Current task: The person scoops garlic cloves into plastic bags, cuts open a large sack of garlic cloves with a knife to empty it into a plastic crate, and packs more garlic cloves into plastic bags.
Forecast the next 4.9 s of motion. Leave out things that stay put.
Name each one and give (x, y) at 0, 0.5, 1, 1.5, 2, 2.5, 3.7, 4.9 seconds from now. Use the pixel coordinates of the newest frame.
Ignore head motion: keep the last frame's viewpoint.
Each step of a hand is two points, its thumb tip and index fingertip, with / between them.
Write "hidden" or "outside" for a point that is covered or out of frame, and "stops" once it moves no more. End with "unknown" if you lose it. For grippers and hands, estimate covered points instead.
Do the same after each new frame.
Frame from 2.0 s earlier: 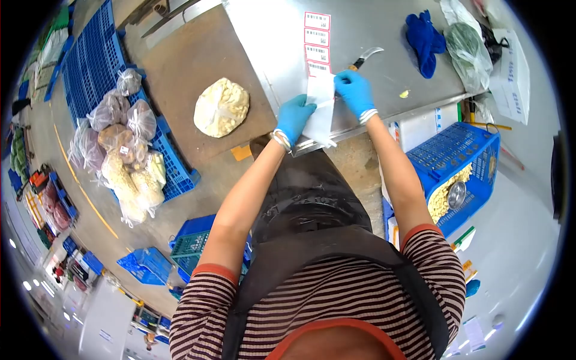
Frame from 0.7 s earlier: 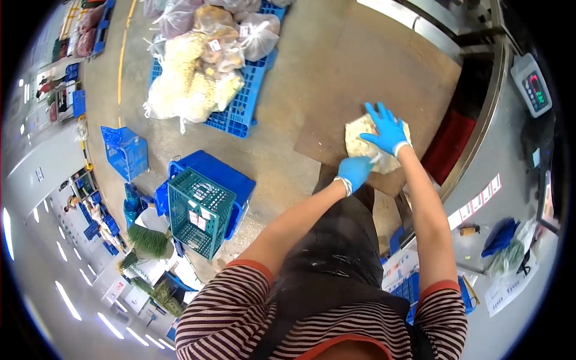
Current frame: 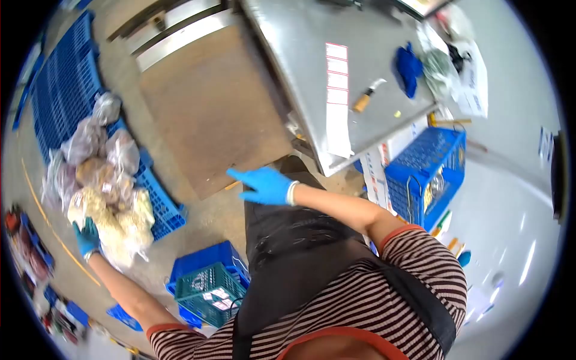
tied bag of garlic cloves: (90, 212) (262, 219) hidden hidden hidden hidden hidden hidden
open translucent plastic bag: hidden hidden (385, 174) (370, 139) (398, 167) (409, 200) (477, 171) (457, 163)
small steel bowl: (436, 186) (436, 186) (436, 186) (436, 186) (436, 186) (436, 186) (444, 181) (459, 163)
left hand: (77, 220)/(82, 216) (349, 153)/(345, 147) (386, 144)/(392, 134) (385, 142)/(391, 132) (398, 164)/(389, 161) (413, 200)/(414, 192) (482, 170)/(480, 166) (453, 169)/(449, 167)
right hand: (244, 196)/(234, 171) (329, 188)/(322, 183) (400, 129)/(399, 126) (398, 115)/(396, 118) (387, 187)/(387, 189) (414, 194)/(413, 185) (452, 181)/(451, 180) (460, 171)/(466, 164)

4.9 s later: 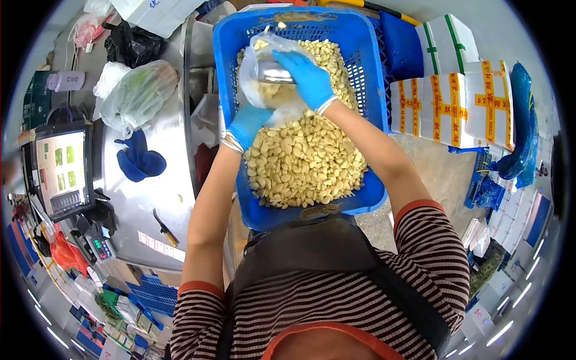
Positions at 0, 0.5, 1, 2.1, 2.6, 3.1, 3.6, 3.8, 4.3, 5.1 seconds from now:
open translucent plastic bag: (273, 79) (277, 84) (275, 87) (274, 93) (281, 92) (276, 94) (284, 90) (280, 90) (278, 87) (251, 167)
small steel bowl: (277, 70) (322, 118) (283, 65) (283, 69) (310, 146) (280, 73) (306, 152) (310, 156) (344, 63) (299, 210)
left hand: (275, 109)/(273, 109) (282, 122)/(282, 122) (289, 132)/(293, 126) (266, 118)/(263, 101) (258, 126)/(267, 122) (268, 112)/(260, 95) (261, 119)/(258, 100) (250, 125)/(261, 123) (255, 118)/(257, 97) (206, 223)/(194, 202)
right hand: (298, 73)/(279, 54) (332, 119)/(330, 121) (304, 71)/(292, 50) (312, 73)/(299, 50) (323, 150)/(322, 149) (307, 73)/(294, 51) (323, 157)/(323, 159) (319, 147)/(308, 145) (352, 80)/(358, 54) (367, 12)/(348, 9)

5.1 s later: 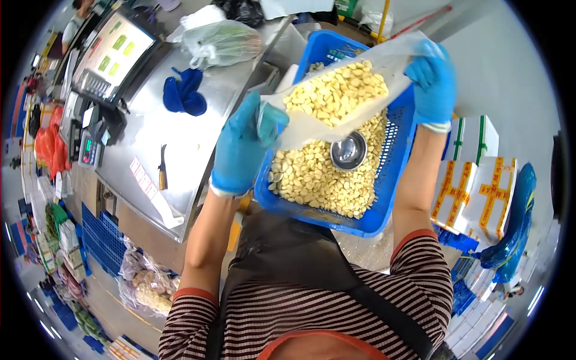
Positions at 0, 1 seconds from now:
open translucent plastic bag: (338, 94) (124, 273)
left hand: (265, 124)/(268, 104) (122, 287)/(127, 287)
right hand: (430, 49)/(422, 44) (118, 250)/(121, 250)

